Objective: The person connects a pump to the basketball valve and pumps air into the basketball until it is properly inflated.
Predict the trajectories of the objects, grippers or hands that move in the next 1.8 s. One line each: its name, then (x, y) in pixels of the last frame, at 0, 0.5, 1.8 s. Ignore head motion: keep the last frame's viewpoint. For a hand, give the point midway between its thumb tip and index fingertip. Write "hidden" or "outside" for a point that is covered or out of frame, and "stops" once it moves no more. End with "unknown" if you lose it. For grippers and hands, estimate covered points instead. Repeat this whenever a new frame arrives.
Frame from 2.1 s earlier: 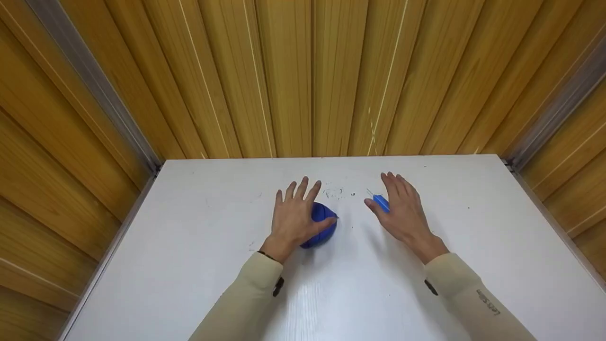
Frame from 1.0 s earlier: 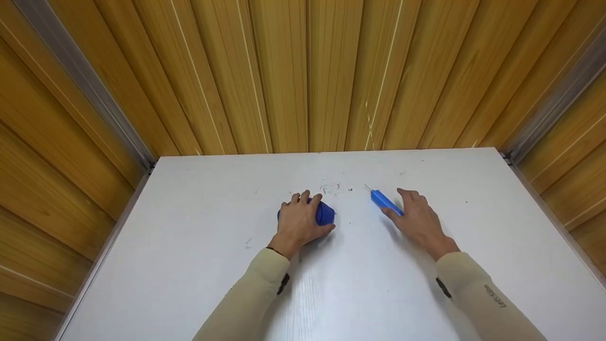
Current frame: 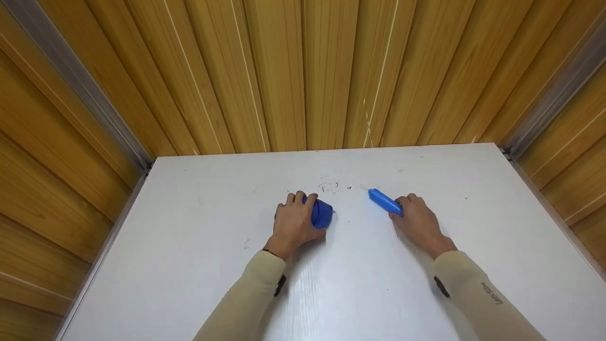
small blue basketball: (311, 216) (308, 211) (303, 202)
blue hand pump with black plunger: (386, 202) (385, 199) (367, 190)
left hand: (326, 215) (324, 208) (315, 195)
right hand: (400, 211) (398, 206) (379, 197)

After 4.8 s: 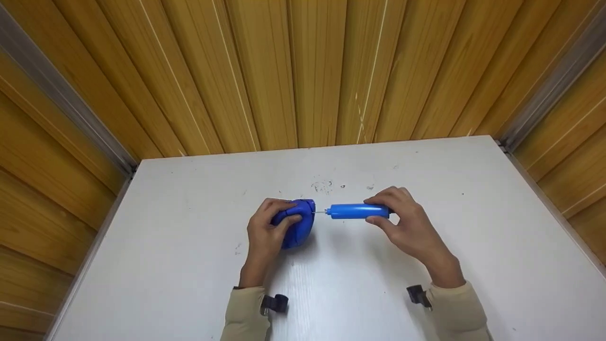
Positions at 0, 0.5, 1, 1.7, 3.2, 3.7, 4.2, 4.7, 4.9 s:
blue hand pump with black plunger: (359, 211) (358, 213) (358, 213) (355, 215) (354, 217) (352, 217) stops
right hand: (372, 215) (371, 217) (370, 219) (366, 220) (365, 220) (364, 220) (361, 220) stops

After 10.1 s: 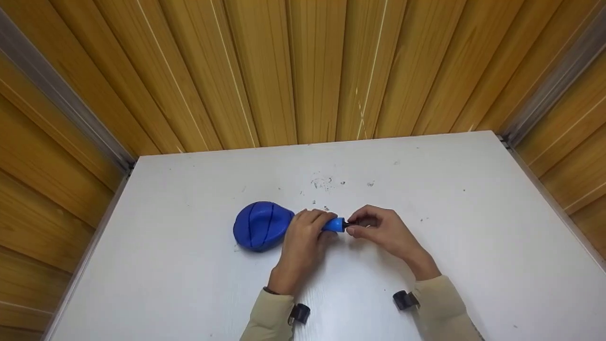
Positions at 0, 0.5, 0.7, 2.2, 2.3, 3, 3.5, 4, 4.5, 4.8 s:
left hand: (341, 227) (335, 224) (336, 225) (335, 224) (335, 222) (335, 221) (335, 221) (335, 223) (331, 219) (331, 219)
right hand: (354, 230) (381, 222) (393, 220) (357, 223) (366, 220) (389, 212) (355, 217) (347, 221) (377, 211) (389, 207)

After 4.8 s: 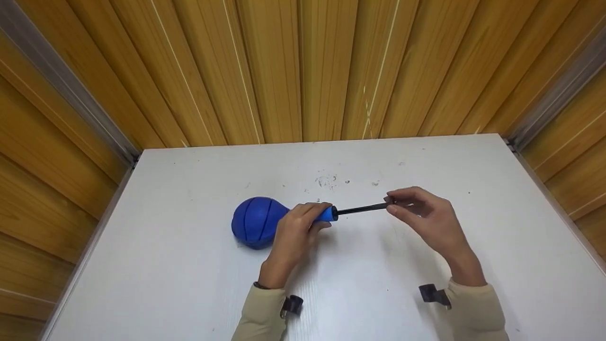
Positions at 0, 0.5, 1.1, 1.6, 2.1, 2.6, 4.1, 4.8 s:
right hand: (394, 207) (374, 211) (349, 219) (388, 209) (378, 209) (347, 216) (348, 217) (390, 205)

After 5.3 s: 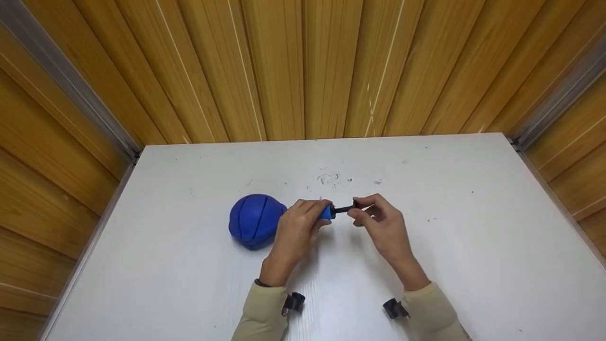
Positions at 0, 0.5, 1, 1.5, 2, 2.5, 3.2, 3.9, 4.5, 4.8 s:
right hand: (356, 212) (356, 215) (388, 203) (353, 214) (364, 211) (380, 206) (355, 215) (383, 212) (355, 222) (389, 214)

